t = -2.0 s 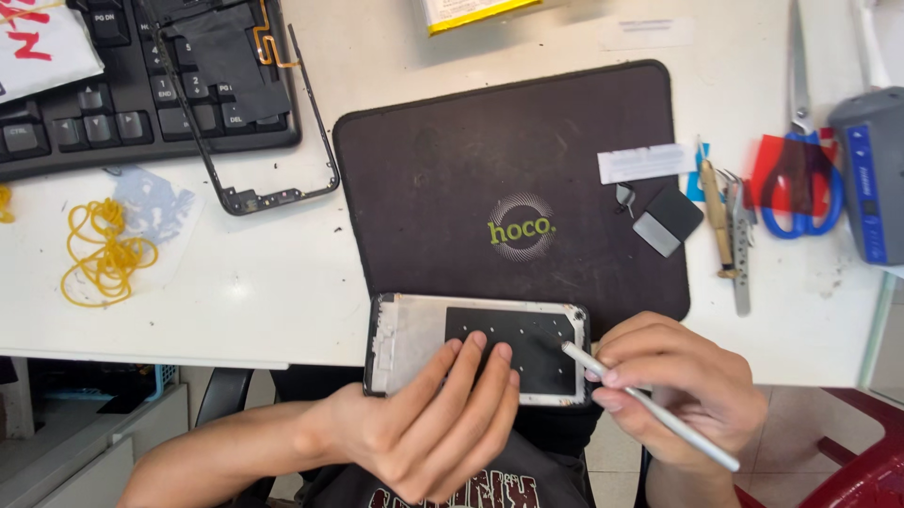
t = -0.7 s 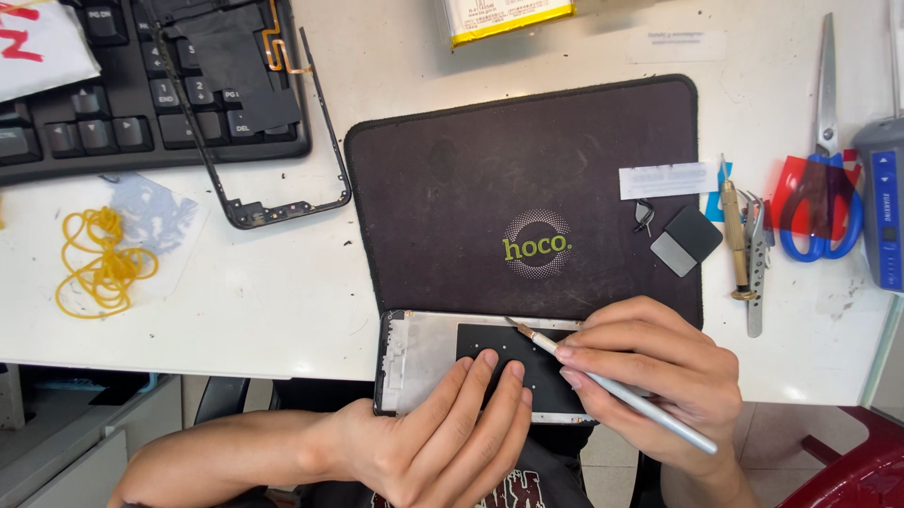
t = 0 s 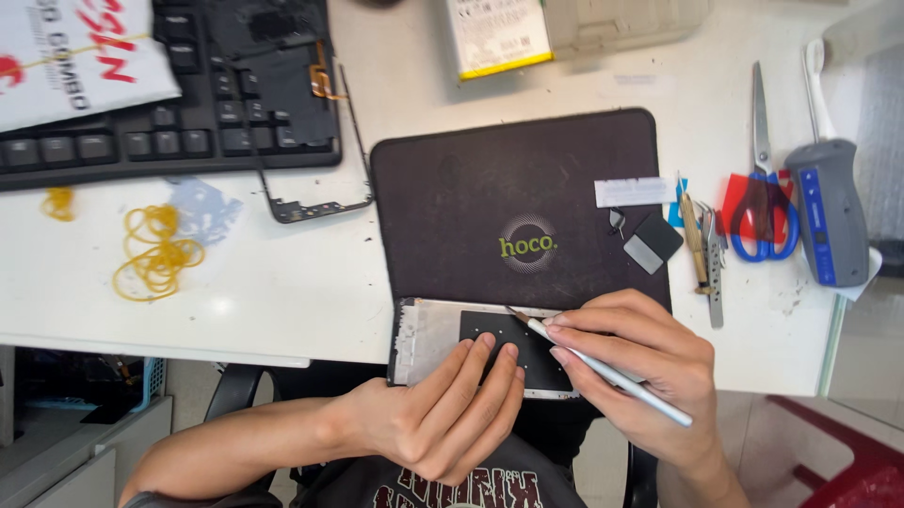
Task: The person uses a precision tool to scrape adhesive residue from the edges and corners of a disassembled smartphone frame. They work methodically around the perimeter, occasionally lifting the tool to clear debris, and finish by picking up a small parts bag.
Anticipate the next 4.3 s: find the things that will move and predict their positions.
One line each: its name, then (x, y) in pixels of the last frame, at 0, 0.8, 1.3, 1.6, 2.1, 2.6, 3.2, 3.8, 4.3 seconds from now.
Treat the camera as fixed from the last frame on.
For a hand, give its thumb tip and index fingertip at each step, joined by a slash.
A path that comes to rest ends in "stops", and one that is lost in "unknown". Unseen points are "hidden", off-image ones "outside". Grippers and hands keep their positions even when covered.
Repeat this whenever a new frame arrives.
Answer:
silver and black phone frame: (486, 349) (465, 367) (472, 373) (470, 376) (466, 348) (470, 329) (476, 325) stops
silver precision knife: (599, 367) (595, 337) (527, 342) (513, 339) (514, 336) (500, 323) (503, 322) (488, 288) (434, 271)
left hand: (496, 400)/(507, 360) (473, 408)/(479, 381) (480, 416)/(488, 387) (483, 415)/(488, 390) (483, 391)/(493, 361) (489, 379)/(501, 347) stops
right hand: (552, 347)/(551, 323) (559, 327)/(554, 303) (497, 335)/(486, 309) (489, 338)/(472, 309) (482, 333)/(470, 303) (466, 321)/(452, 293) (467, 318)/(455, 289) (450, 303)/(431, 263) (430, 278)/(413, 261)

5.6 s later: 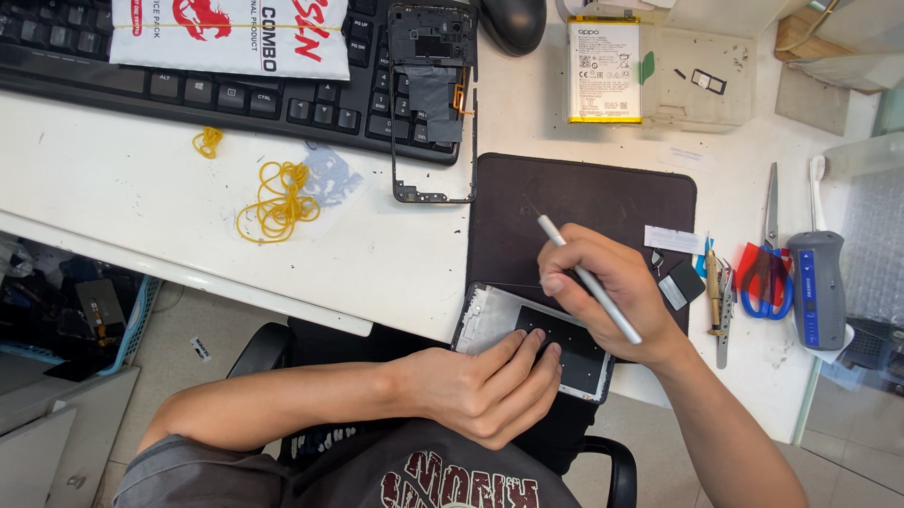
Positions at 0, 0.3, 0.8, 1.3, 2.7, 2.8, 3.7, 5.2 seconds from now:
silver and black phone frame: (534, 343) (533, 343) (527, 346) (552, 394) stops
silver precision knife: (583, 272) (637, 281) (701, 480) (653, 386) (619, 393) (621, 392) (639, 384) (646, 378)
left hand: (532, 392)/(547, 358) (529, 399)/(547, 363) (529, 405)/(538, 375) (525, 393)/(520, 390) (515, 385)/(557, 369) stops
right hand: (543, 283)/(550, 287) (609, 291)/(602, 298) (699, 506)/(664, 456) (635, 371)/(634, 353) (594, 362)/(611, 346) (597, 361)/(612, 345) (606, 356)/(615, 333) (615, 356)/(617, 337)

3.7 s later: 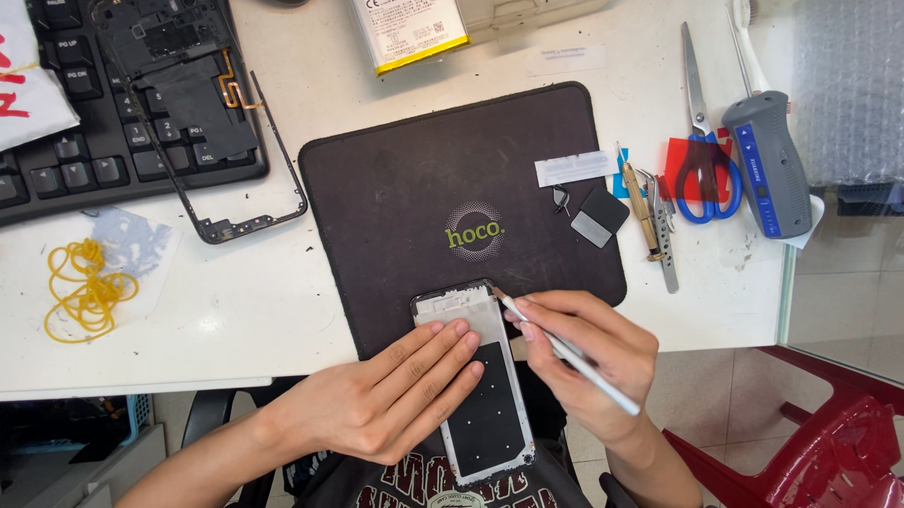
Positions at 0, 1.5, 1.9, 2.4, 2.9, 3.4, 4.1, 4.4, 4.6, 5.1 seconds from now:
silver precision knife: (564, 350) (572, 338) (571, 333) (555, 298) (527, 305) (517, 299) (428, 284) (422, 292) (433, 280) (449, 282)
left hand: (435, 390)/(476, 357) (432, 391)/(472, 359) (434, 391)/(470, 359) (427, 395)/(467, 357) (430, 397)/(466, 362) stops
right hand: (524, 326)/(525, 301) (535, 323)/(530, 302) (537, 315)/(529, 296) (524, 298)/(507, 281) (499, 305)/(486, 287) (485, 300)/(473, 283) (422, 310)/(408, 292) (420, 307)/(403, 287) (413, 306)/(412, 290) (424, 315)/(430, 308)

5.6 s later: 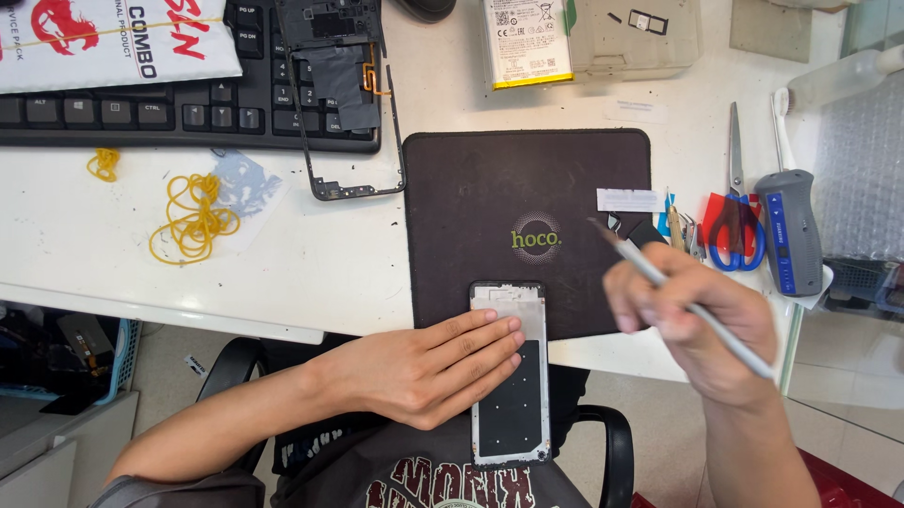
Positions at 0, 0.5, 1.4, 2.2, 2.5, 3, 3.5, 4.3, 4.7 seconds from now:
silver and black phone frame: (510, 373) (500, 401) (507, 319) (486, 318) stops
silver precision knife: (681, 298) (686, 329) (545, 383) (644, 351) (645, 347) (646, 340) (638, 329) (639, 330) (626, 335)
left hand: (477, 381)/(513, 353) (466, 410)/(495, 388) (471, 389)/(507, 328) (483, 347)/(509, 319) (482, 345)/(508, 319) (483, 355)/(507, 321) stops
right hand: (667, 321)/(647, 330) (627, 328)/(617, 316) (542, 370)/(537, 345) (601, 324)/(603, 306) (608, 316)/(604, 308) (604, 312)/(602, 299) (599, 308)/(593, 290) (598, 306)/(593, 290) (592, 311)/(588, 294)

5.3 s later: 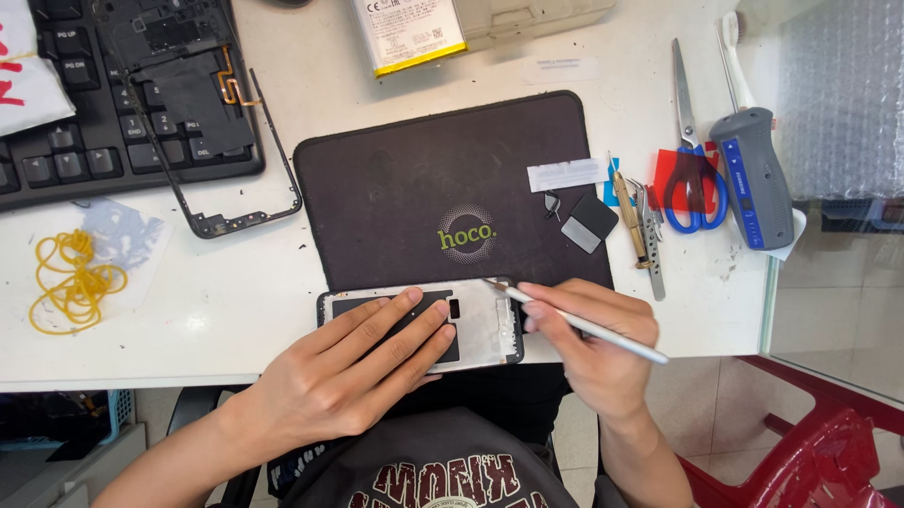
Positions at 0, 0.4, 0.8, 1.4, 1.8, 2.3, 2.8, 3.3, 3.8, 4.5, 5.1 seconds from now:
right hand: (533, 299)/(530, 279) (521, 305)/(518, 281) (527, 301)/(525, 277) (526, 296)/(523, 276) (522, 309)/(520, 283) (518, 307)/(518, 282) (523, 302)/(522, 278) (526, 298)/(525, 276) (517, 302)/(515, 277) (521, 299)/(521, 275) (508, 299)/(505, 278)

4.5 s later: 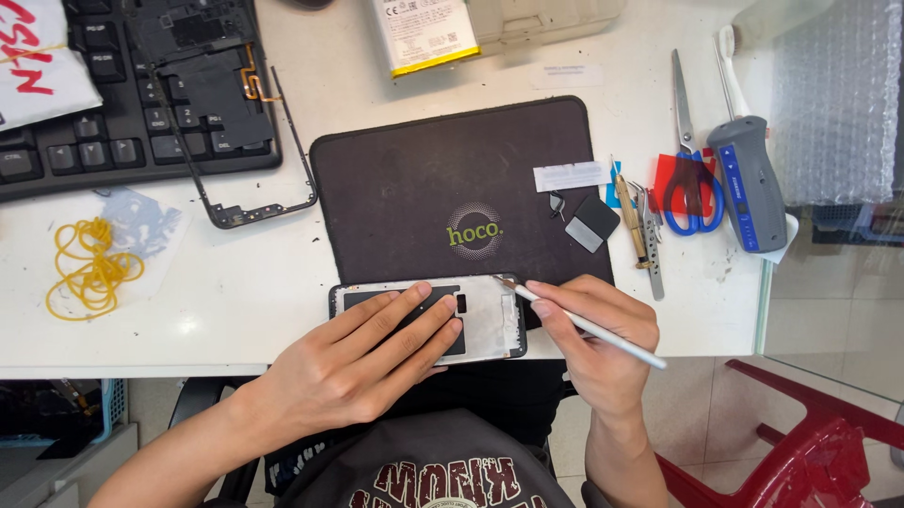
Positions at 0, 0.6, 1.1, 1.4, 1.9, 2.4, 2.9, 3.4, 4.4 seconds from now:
silver precision knife: (579, 320) (564, 319) (540, 322) (544, 319) (550, 320) (562, 319) (559, 317) (536, 317) (526, 317)
right hand: (527, 298)/(528, 275) (515, 298)/(513, 278) (503, 308)/(502, 286) (506, 306)/(504, 283) (512, 300)/(512, 277) (515, 295)/(512, 276) (512, 297)/(511, 276) (500, 304)/(499, 281) (485, 304)/(487, 282)

